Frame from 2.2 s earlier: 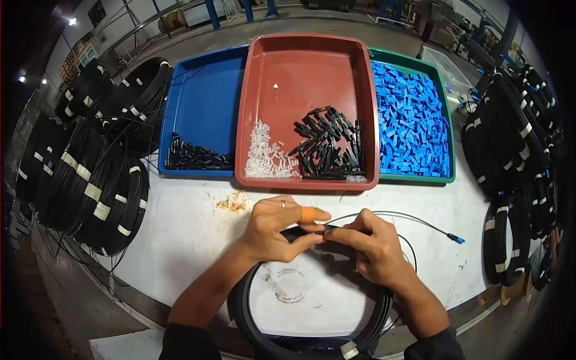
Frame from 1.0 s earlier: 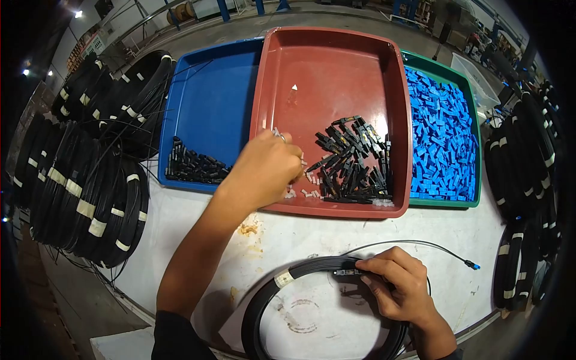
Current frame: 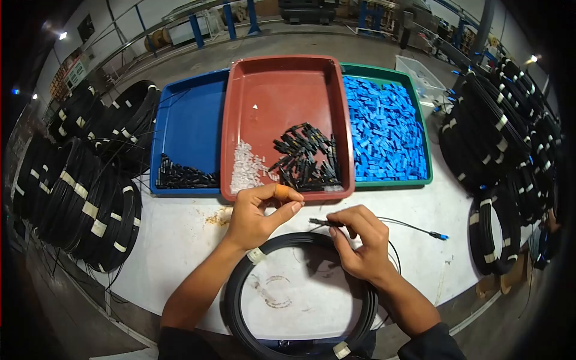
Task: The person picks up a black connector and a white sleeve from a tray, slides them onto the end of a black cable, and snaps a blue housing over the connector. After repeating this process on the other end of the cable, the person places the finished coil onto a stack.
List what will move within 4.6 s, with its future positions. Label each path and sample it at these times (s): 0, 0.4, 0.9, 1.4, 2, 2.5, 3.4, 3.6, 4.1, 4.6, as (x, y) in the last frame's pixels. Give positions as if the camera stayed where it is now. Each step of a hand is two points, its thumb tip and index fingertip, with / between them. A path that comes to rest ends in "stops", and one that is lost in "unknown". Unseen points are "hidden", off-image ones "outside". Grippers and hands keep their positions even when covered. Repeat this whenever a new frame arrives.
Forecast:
black connector: (322, 222) (320, 224) (318, 224) (317, 225) (317, 231) (315, 239) (316, 245) stops
small white sleeve: (302, 202) (303, 219) (304, 222) (304, 224) (307, 235) (304, 244) hidden hidden hidden (306, 249)
left hand: (296, 208)/(298, 199) (295, 224)/(296, 215) (294, 227)/(299, 220) (299, 226)/(301, 219) (307, 247)/(312, 224) (307, 258)/(310, 233) (307, 268)/(307, 247) stops
right hand: (334, 229)/(332, 217) (333, 231)/(329, 219) (332, 232)/(329, 219) (333, 233)/(330, 220) (339, 231)/(328, 223) (334, 234)/(326, 230) (326, 242)/(322, 237) stops

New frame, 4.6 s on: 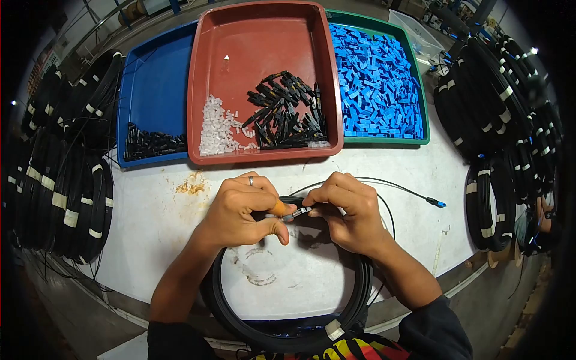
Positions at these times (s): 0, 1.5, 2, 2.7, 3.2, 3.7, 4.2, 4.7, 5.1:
black cable coil: (286, 275) (323, 242) (323, 244) (291, 280) (279, 277) stops
black connector: (300, 212) hidden hidden (290, 207) (286, 205) (281, 207) (281, 214) stops
small white sleeve: (288, 218) hidden hidden hidden (272, 207) (271, 207) hidden hidden hidden
blue connector housing: hidden hidden hidden hidden (260, 204) (261, 208) (264, 215) stops
left hand: (290, 242)/(286, 212) (383, 108)/(397, 106) (398, 101)/(406, 101) (256, 187)/(257, 174) (273, 218)/(266, 200) (276, 218)/(267, 207) stops
right hand: (314, 210)/(309, 202) (302, 216)/(303, 201) (305, 213)/(306, 202) (305, 215)/(300, 204) (304, 210)/(301, 198) (313, 221)/(289, 207) (312, 230)/(282, 212) stops

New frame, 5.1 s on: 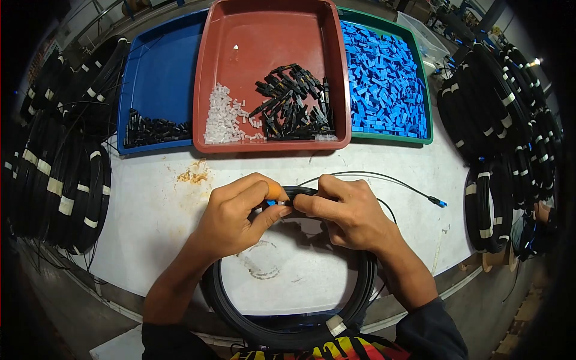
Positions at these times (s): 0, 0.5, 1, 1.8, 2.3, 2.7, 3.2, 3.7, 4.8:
black connector: (289, 203) (290, 201) (298, 200) (300, 190) (298, 191) (296, 200) (297, 203) (296, 204) (297, 210)
small white sleeve: hidden hidden hidden (281, 190) (278, 190) (280, 200) (281, 204) hidden hidden
blue connector housing: (271, 202) (272, 201) (270, 197) (264, 189) (264, 198) (260, 196) (267, 203) (274, 207) (274, 212)
left hand: (287, 212)/(280, 199) (288, 211)/(279, 199) (287, 208)/(276, 185) (271, 194)/(267, 175) (281, 212)/(261, 194) (282, 215)/(249, 191) (272, 215)/(256, 198) (282, 228)/(261, 203) (280, 215)/(285, 188)
right hand: (318, 223)/(292, 202) (319, 224)/(295, 199) (324, 219)/(304, 195) (315, 198)/(322, 190) (314, 200)/(321, 191) (315, 206)/(318, 199) (319, 212)/(315, 203) (317, 214)/(312, 204) (317, 211)/(321, 206)

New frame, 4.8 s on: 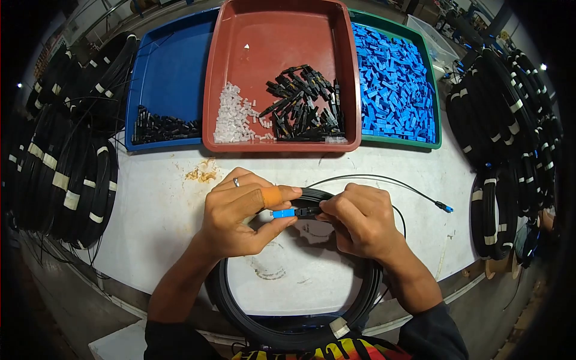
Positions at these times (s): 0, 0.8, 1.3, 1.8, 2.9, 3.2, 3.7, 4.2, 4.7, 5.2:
left hand: (289, 216)/(296, 190) (293, 219)/(283, 200) (289, 222)/(275, 212) (298, 221)/(295, 204) (297, 211)/(291, 210) (298, 215)/(296, 210) (298, 220)/(298, 216) (299, 220)/(295, 218) (299, 217)/(295, 219) (299, 218)/(300, 217)
right hand: (326, 213)/(330, 208) (329, 213)/(328, 205) (337, 218)/(328, 209) (330, 215)/(326, 208) (316, 211)/(315, 202) (323, 210)/(321, 205) (325, 215)/(326, 214) (325, 218)/(322, 212) (326, 220)/(320, 213) (322, 216)/(315, 207)

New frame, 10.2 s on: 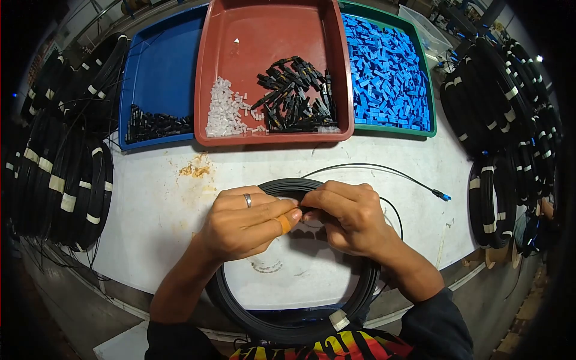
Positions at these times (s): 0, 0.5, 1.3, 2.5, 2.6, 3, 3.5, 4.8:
left hand: (293, 216)/(293, 216) (291, 210)/(284, 210) (294, 216)/(290, 219) (290, 212)/(284, 215) (290, 212)/(281, 217) (295, 216)/(284, 220) (289, 212)/(282, 212) (292, 218)/(282, 215)
right hand: (317, 216)/(307, 203) (315, 211)/(307, 196) (321, 214)/(308, 202) (305, 212)/(305, 198) (308, 209)/(307, 197) (327, 212)/(309, 197) (309, 209)/(307, 198) (316, 215)/(313, 208)

